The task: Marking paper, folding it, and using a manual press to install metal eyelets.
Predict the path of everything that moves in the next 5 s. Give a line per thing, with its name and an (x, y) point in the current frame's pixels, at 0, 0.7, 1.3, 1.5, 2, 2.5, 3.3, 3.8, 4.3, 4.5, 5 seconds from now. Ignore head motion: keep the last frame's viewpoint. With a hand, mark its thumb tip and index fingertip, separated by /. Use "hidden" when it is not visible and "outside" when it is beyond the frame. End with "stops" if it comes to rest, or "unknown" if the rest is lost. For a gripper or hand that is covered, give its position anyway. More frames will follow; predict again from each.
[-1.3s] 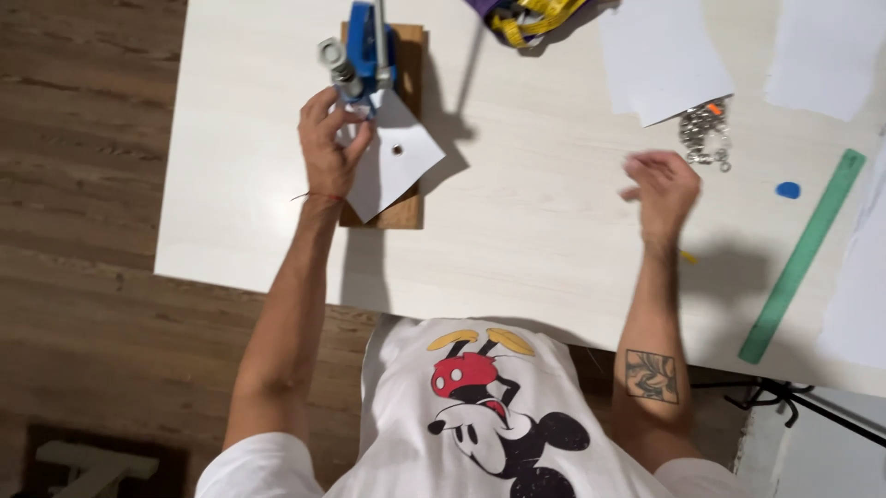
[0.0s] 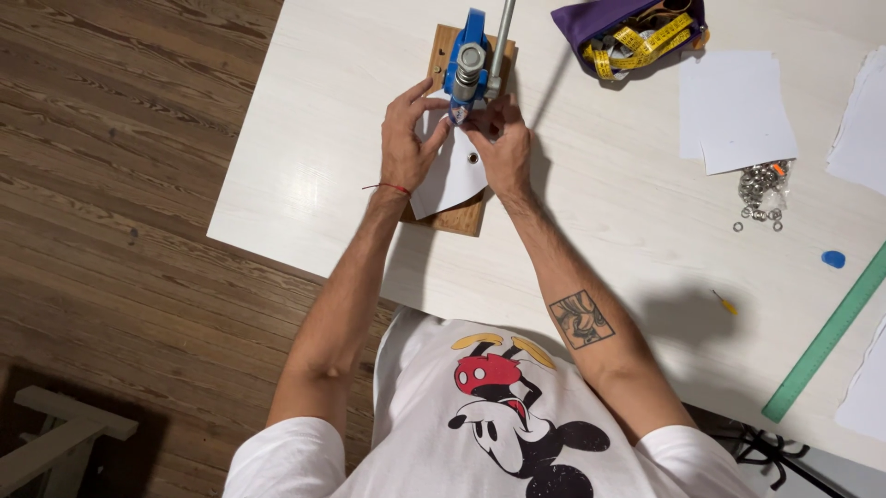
folded white paper with eyelets: (451, 166) (461, 153) (462, 158) (461, 159) (458, 163) (450, 147) (450, 151) (456, 154) (527, 207) (570, 220) (592, 232)
metal press lever with blue grip: (507, 17) (507, 17) outside (507, 23) (472, 85) (472, 101) (467, 88) outside outside outside hidden
left hand: (449, 117)/(447, 106) (459, 126)/(447, 112) (460, 128)/(450, 119) (458, 129)/(448, 120) (460, 129)/(447, 116) (453, 114)/(444, 107) (457, 120)/(447, 109) (453, 137)/(445, 93) (504, 202)/(507, 187) (541, 248)/(550, 244) (561, 300)/(562, 261)
right hand: (458, 119)/(484, 113) (485, 106)/(497, 89) outside/(517, 7) outside/(506, 51) (516, 79)/(479, 150) (469, 179)/(476, 210) (545, 168)/(529, 142) (492, 124)/(498, 77) (555, 205)/(555, 195) (591, 268)/(581, 263) (586, 311)/(603, 275)

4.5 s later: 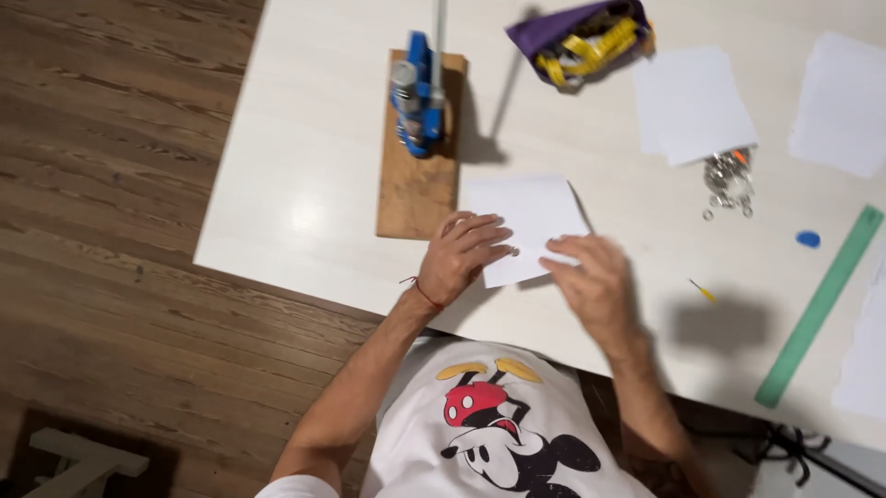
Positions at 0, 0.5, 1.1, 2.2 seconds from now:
folded white paper with eyelets: (526, 224) (556, 235) (556, 237) (546, 277)
left hand: (501, 253)/(510, 248) (531, 303)/(529, 265) (524, 272)/(503, 217) (523, 300)/(508, 261)
right hand: (550, 268)/(539, 264) (557, 313)/(570, 275) (573, 274)/(601, 218) (573, 295)/(586, 235)

